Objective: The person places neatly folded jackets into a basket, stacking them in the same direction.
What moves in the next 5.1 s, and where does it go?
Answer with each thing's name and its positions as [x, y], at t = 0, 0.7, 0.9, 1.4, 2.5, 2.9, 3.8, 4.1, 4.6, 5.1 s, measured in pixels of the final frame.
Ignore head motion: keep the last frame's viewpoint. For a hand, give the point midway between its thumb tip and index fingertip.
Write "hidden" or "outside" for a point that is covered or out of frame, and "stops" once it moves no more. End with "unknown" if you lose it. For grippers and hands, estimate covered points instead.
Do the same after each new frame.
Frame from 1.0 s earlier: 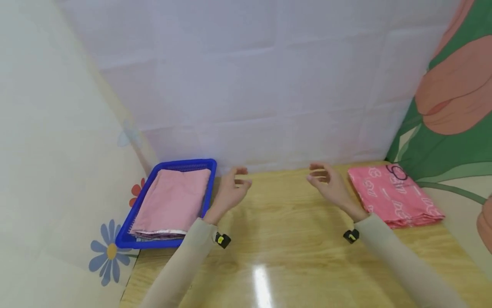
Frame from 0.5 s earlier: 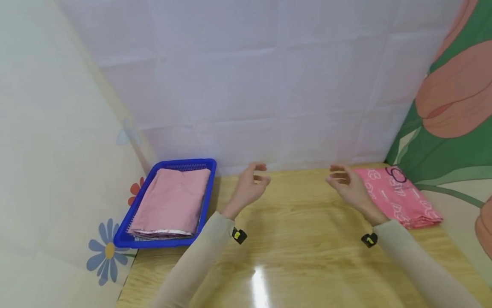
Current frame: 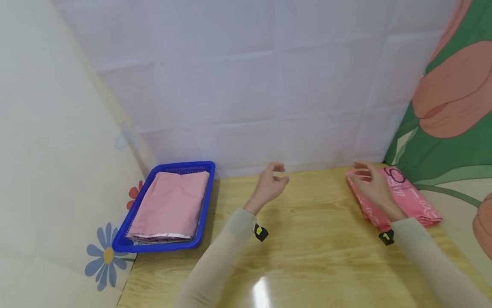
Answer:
folded pink patterned jacket: [393, 196] [393, 196] [393, 196] [393, 196] [380, 203] [379, 204] [378, 206] [378, 206] [371, 202] [363, 200]
left hand: [279, 172] [303, 183] [315, 190] [344, 206] [360, 209] [357, 209] [359, 209] [358, 207] [349, 199] [338, 199]
right hand: [344, 168] [373, 173] [380, 176] [389, 186] [379, 197] [384, 195] [386, 197] [386, 196] [381, 191] [372, 189]

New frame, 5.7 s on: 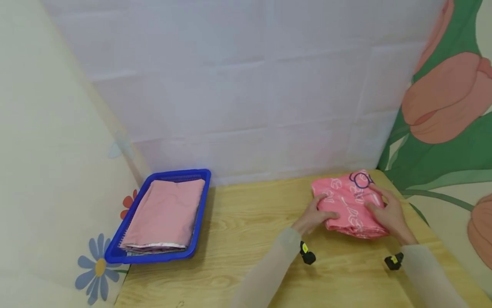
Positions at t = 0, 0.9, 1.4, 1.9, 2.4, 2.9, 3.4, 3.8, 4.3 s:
folded pink patterned jacket: [350, 204] [329, 199] [321, 196] [306, 193] [295, 191] [277, 192] [246, 193] [222, 195] [198, 197]
left hand: [326, 204] [304, 193] [296, 190] [281, 186] [268, 185] [248, 186] [217, 188] [190, 192] [167, 193]
right hand: [360, 192] [341, 189] [333, 187] [320, 183] [309, 181] [291, 182] [261, 182] [238, 187] [215, 189]

